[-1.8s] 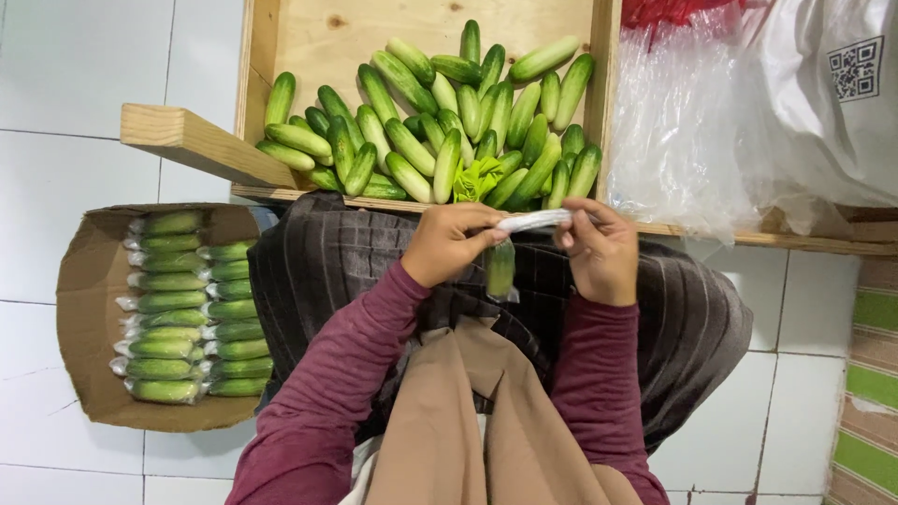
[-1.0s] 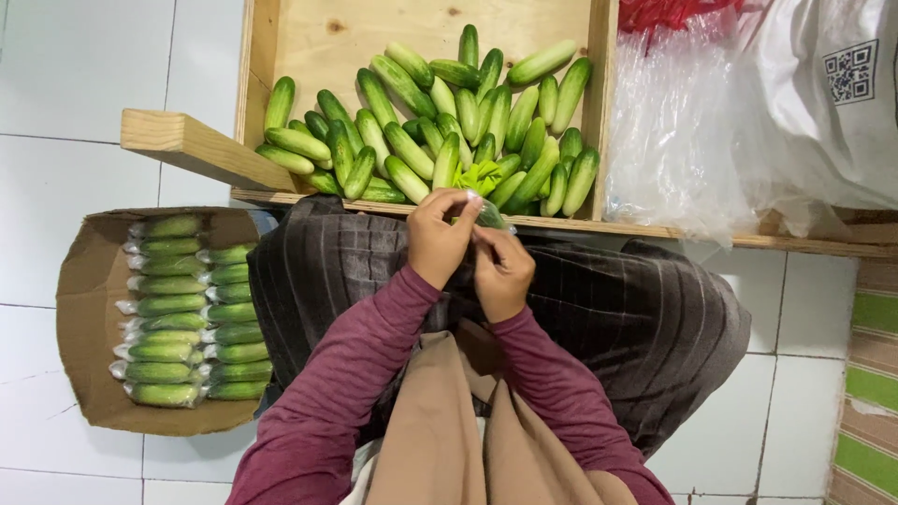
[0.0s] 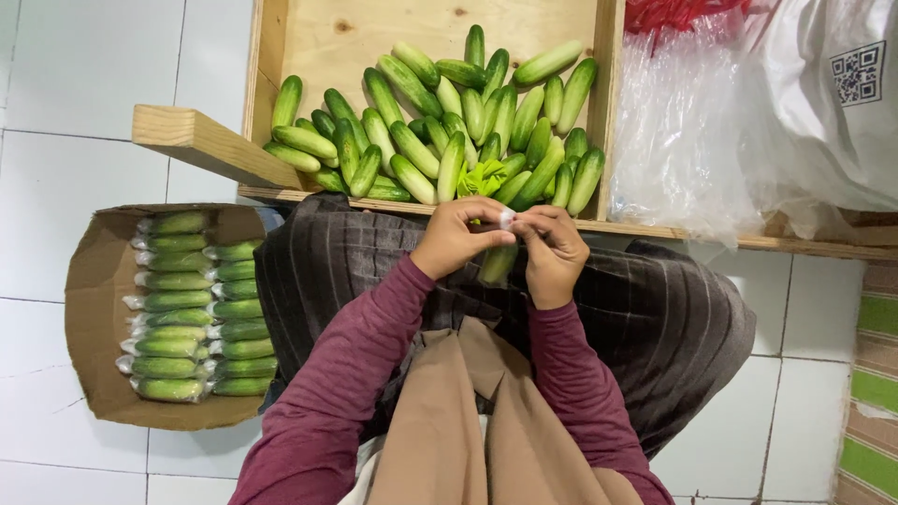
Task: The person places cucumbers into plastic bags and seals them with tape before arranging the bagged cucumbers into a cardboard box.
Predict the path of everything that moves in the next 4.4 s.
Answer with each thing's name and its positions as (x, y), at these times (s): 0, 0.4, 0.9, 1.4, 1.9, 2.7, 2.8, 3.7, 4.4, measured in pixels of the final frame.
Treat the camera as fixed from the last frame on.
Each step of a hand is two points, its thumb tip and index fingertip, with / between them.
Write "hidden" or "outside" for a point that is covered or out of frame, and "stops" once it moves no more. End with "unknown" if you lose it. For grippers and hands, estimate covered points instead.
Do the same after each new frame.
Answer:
cucumber in knotted clear bag: (498, 258) (505, 254) (505, 256) (485, 251) (503, 252) (508, 248) (508, 248) (490, 214) (189, 304)
left hand: (515, 237)/(509, 221) (507, 228)/(501, 222) (504, 231)/(496, 229) (484, 206)/(483, 207) (512, 224)/(513, 214) (520, 244)/(524, 210) (519, 244)/(520, 208) (479, 198)/(433, 165) (199, 330)/(200, 325)
right hand: (514, 218)/(520, 217) (509, 220)/(504, 210) (507, 223)/(503, 216) (493, 216)/(494, 210) (518, 213)/(517, 212) (546, 204)/(542, 205) (547, 203)/(541, 202) (478, 260)/(489, 215) (181, 344)/(177, 308)

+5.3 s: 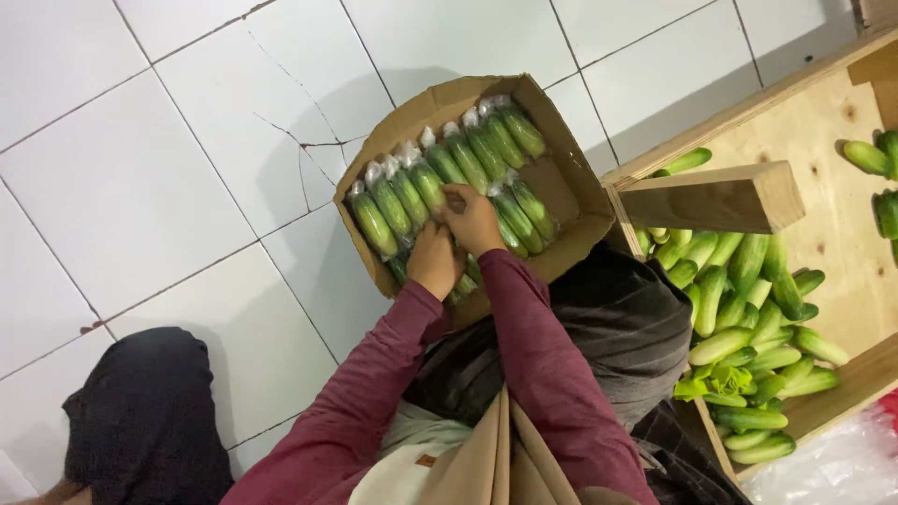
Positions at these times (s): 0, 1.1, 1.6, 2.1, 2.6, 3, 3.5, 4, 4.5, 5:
cucumber in knotted clear bag: (470, 238) (493, 245) (484, 279) stops
lime green cloth: (716, 380) (716, 380) (716, 380) (725, 389) (697, 395) (697, 388) (750, 424) (797, 477) (767, 469) (781, 470)
green cucumber with dark tip: (679, 275) (679, 275) (679, 275) (679, 275) (679, 275) (668, 279) (779, 350) (698, 391) (730, 463) (688, 398)
left hand: (462, 249)/(451, 229) (495, 256)/(481, 238) (797, 405)/(803, 371) (710, 386)/(731, 374) (746, 398)/(747, 396) (689, 285)/(703, 257) (753, 351)/(776, 315) (726, 367)/(718, 362) (743, 448)/(737, 451) (719, 363)/(728, 364)
right hand: (439, 210)/(444, 188) (515, 269)/(525, 236) (764, 421)/(777, 406) (725, 428)/(757, 420) (701, 408)/(729, 397) (715, 405)/(725, 413) (790, 463)/(811, 470) (820, 503)/(802, 481) (806, 476)/(813, 466) (805, 481)/(847, 473)

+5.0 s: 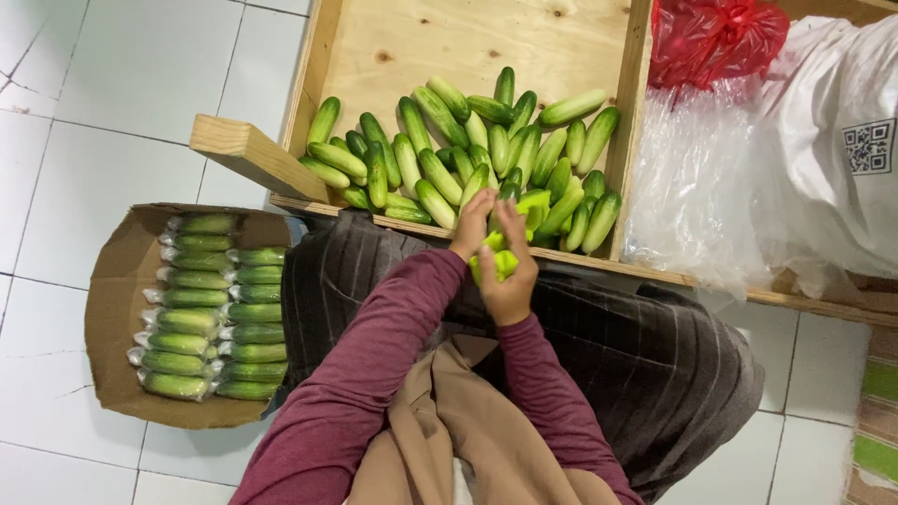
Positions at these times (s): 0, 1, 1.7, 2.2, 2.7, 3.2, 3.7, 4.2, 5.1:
lime green cloth: (507, 241) (491, 221) (573, 243) (494, 230) (553, 227) (504, 229) (525, 239) (522, 240) (526, 233)
green cucumber with dark tip: (490, 245) (476, 228) (522, 242) (481, 238) (522, 264) (489, 240) (506, 244) stops
left hand: (492, 197)/(500, 191) (472, 181)/(481, 179) (529, 209)/(540, 208) (482, 185)/(485, 184) (535, 234)/(543, 229) (496, 193)/(503, 199) (508, 201)/(522, 214) (515, 207)/(526, 207) (512, 206)/(519, 207)
right hand: (483, 242)/(498, 206) (468, 254)/(471, 223) (580, 224)/(577, 215) (471, 251)/(474, 230) (560, 216)/(563, 203) (483, 242)/(486, 220) (510, 225)/(517, 211) stops

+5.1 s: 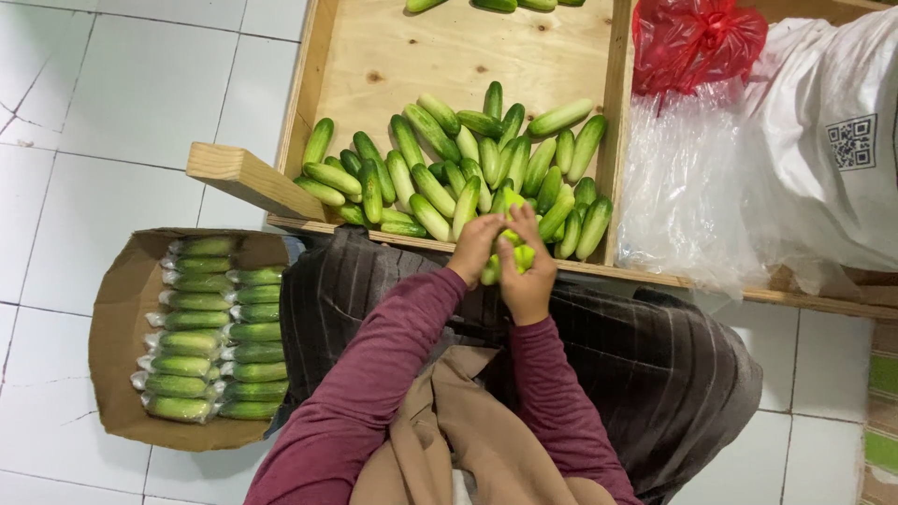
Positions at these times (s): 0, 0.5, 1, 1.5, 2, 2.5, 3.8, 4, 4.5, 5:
lime green cloth: (516, 243) (535, 246) (511, 243) (508, 237) (514, 249) (524, 244) (538, 245) (534, 244) (484, 232) (546, 238)
green cucumber with dark tip: (495, 258) (499, 266) (488, 241) (489, 251) (490, 246) (494, 259) (496, 267) (496, 266) (467, 239) (502, 266)
left hand: (503, 216)/(510, 217) (517, 229)/(521, 240) (491, 203)/(495, 206) (501, 210)/(509, 216) (491, 214)/(499, 215) (499, 215)/(503, 224) (516, 227)/(523, 231) (517, 224)/(521, 225) (461, 200)/(470, 203) (525, 226)/(526, 240)
right hand: (500, 237)/(502, 222) (521, 229)/(531, 216) (492, 238)/(503, 221) (488, 241)/(493, 224) (498, 236)/(509, 221) (510, 233)/(517, 219) (527, 227)/(534, 216) (522, 228)/(531, 218) (464, 251)/(472, 239) (537, 226)/(542, 216)

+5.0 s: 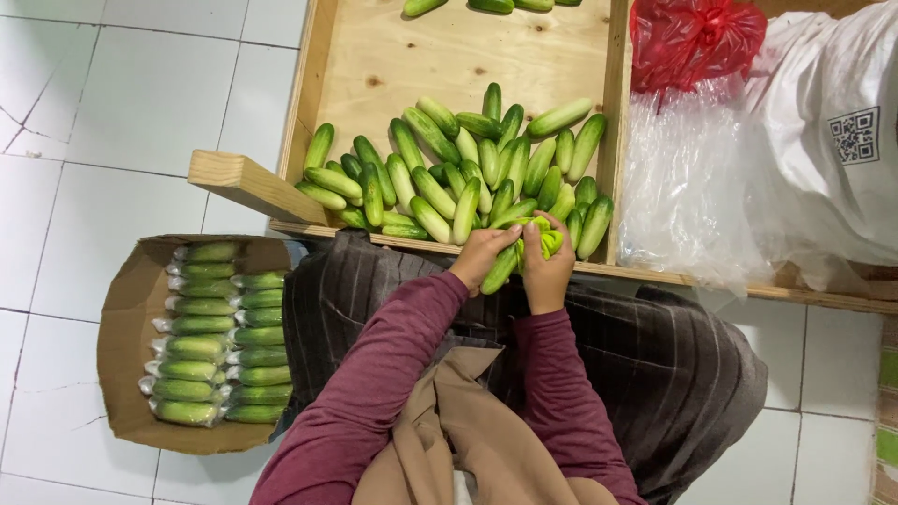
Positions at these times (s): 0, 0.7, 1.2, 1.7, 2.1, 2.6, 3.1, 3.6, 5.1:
lime green cloth: (543, 237) (485, 232) (546, 240) (489, 243) (533, 234) (490, 246) (540, 242) (521, 216) (520, 216)
green cucumber with dark tip: (501, 265) (473, 239) (504, 271) (475, 246) (502, 264) (476, 245) (500, 244) (507, 246) (678, 284)
left hand: (523, 225)/(524, 239) (472, 203)/(479, 209) (527, 239)/(531, 236) (479, 202)/(479, 205) (525, 233)/(524, 239) (478, 210)/(483, 223) (506, 218)/(504, 220) (501, 217)/(500, 221) (668, 226)/(666, 210)
right hand: (533, 225)/(539, 215) (469, 250)/(475, 238) (542, 226)/(542, 216) (469, 253)/(481, 225) (534, 227)/(544, 215) (478, 244)/(486, 225) (532, 229)/(564, 224) (530, 236)/(559, 219) (666, 286)/(682, 253)

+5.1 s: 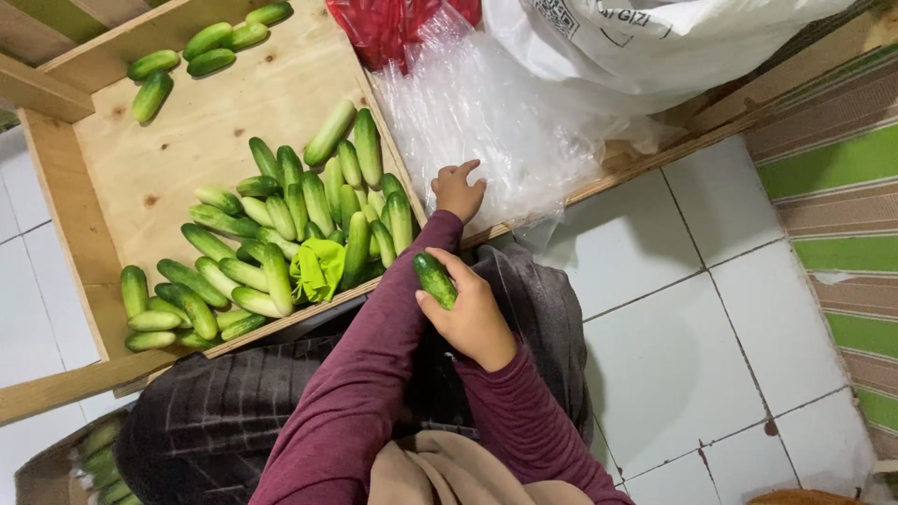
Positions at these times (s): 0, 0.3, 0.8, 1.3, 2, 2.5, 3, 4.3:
green cucumber with dark tip: (436, 282) (435, 280) (436, 280) (447, 277) (417, 332) (285, 381) (237, 382) (220, 380)
clear plastic bag: hidden (470, 182) (458, 199) (452, 203) (376, 350) (261, 377) (255, 349) (226, 406)
left hand: (483, 182)/(477, 165) (466, 171)/(472, 163) (451, 192)/(440, 176) (432, 188)/(428, 183) (351, 368)/(349, 350) (271, 361)/(268, 353) (258, 367)/(242, 362) (272, 376)/(259, 345)
right hand: (421, 293)/(427, 248) (420, 290)/(426, 247) (419, 290)/(431, 245) (432, 284)/(452, 243) (412, 309)/(423, 278) (262, 378)/(245, 343) (243, 395)/(260, 339) (186, 409)/(173, 388)

